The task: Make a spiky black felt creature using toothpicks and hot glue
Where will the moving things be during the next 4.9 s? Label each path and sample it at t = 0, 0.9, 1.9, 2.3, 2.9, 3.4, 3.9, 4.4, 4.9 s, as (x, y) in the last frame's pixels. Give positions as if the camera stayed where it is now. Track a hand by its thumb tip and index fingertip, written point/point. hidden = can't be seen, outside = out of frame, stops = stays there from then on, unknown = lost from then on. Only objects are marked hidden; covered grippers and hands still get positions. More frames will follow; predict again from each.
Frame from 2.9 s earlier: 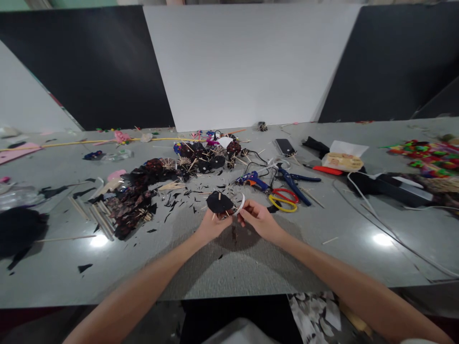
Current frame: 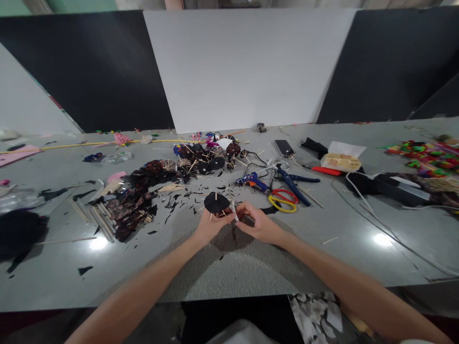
black felt disc creature with toothpick spikes: (217, 204) (215, 202) (231, 214) (233, 216) (233, 216) (234, 217) (235, 218) (233, 214) (230, 210)
white tape ring: (235, 211) (242, 202) (238, 207) (237, 209) (237, 208) (237, 210) (238, 212) (239, 209) (237, 205)
left hand: (237, 215)/(230, 211) (226, 209)/(227, 207) (229, 219)/(238, 218) (231, 221)/(241, 221) (232, 222)/(241, 219) (232, 223)/(239, 224) (233, 224)/(238, 226) (228, 218)/(232, 224) (226, 215)/(228, 213)
right hand: (237, 223)/(236, 216) (244, 206)/(241, 210) (242, 209)/(237, 210) stops

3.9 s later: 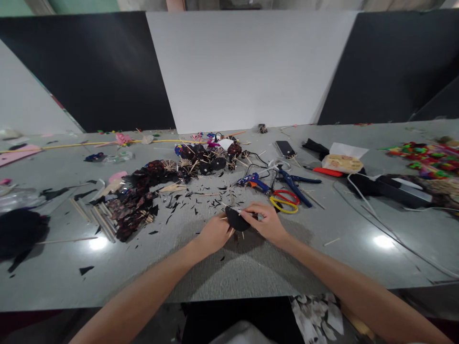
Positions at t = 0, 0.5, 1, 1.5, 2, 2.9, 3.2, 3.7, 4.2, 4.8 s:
black felt disc creature with toothpick spikes: (237, 219) (234, 215) (232, 211) (234, 212) stops
left hand: (234, 225)/(239, 227) (229, 219)/(233, 225) (227, 216)/(229, 214) (235, 214)/(233, 215) (235, 215)/(232, 220) (235, 217)/(234, 216) (237, 217)/(234, 217) (237, 217)/(231, 222) (239, 217)/(239, 214) (238, 218)/(236, 218)
right hand: (241, 212)/(241, 218) (242, 211)/(239, 214) (243, 210)/(238, 209) (243, 210)/(240, 209) (243, 210)/(239, 210) stops

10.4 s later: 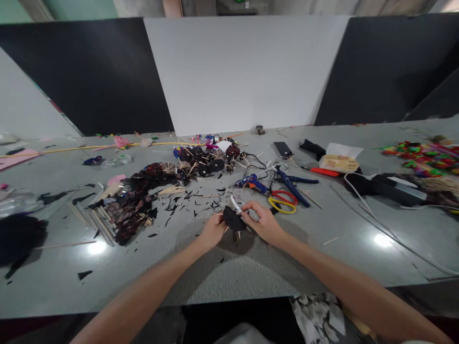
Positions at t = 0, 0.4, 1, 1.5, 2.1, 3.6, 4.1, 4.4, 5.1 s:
left hand: (240, 218)/(228, 226) (239, 219)/(238, 218) (238, 220)/(233, 224) (233, 225)/(237, 225) (238, 223)/(240, 224) (238, 218)/(233, 228) (237, 218)/(232, 229) stops
right hand: (243, 214)/(242, 213) (243, 214)/(243, 214) (242, 215)/(245, 217) (239, 216)/(242, 222) stops

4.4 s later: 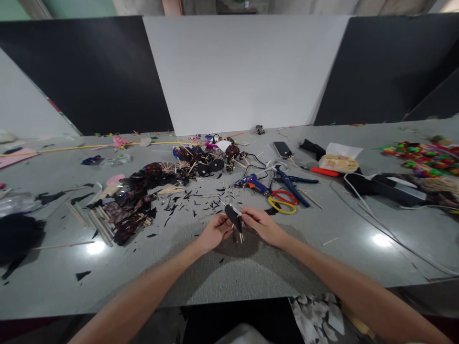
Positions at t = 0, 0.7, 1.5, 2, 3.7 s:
black felt disc creature with toothpick spikes: (234, 219) (233, 220) (233, 220) (233, 220) (238, 227)
white tape ring: (238, 213) (238, 213) (238, 214) (238, 214) (245, 203)
left hand: (236, 219)/(230, 230) (235, 219)/(230, 231) (235, 218)/(232, 232) (235, 218)/(231, 232) (239, 234)/(232, 235)
right hand: (241, 215)/(240, 223) (241, 216)/(240, 224) (240, 216)/(240, 224) (240, 216)/(240, 224) (247, 205)/(247, 212)

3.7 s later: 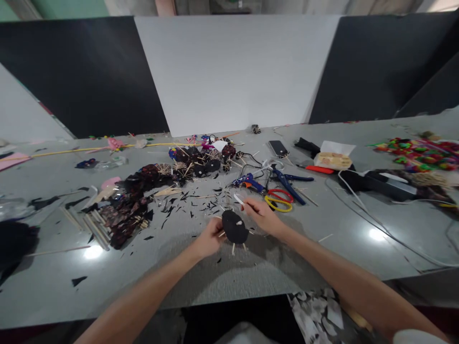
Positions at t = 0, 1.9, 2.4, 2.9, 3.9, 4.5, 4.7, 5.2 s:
black felt disc creature with toothpick spikes: (235, 226) (221, 212) (221, 212) (225, 213) (225, 209) stops
white tape ring: (241, 202) (241, 208) (240, 208) (241, 208) (241, 208) (243, 207) (243, 206) (250, 196)
left hand: (236, 233)/(229, 234) (221, 217)/(223, 213) (220, 217)/(222, 213) (223, 218)/(225, 218) (223, 214)/(226, 214) (222, 212)/(221, 217) (221, 210)/(221, 216) (223, 211)/(226, 211)
right hand: (243, 204)/(243, 211) (238, 215)/(234, 213) (239, 213)/(236, 212) (242, 206)/(244, 217) (242, 211)/(244, 221) (241, 207)/(242, 200) (237, 216)/(241, 193) (246, 207)/(254, 181)

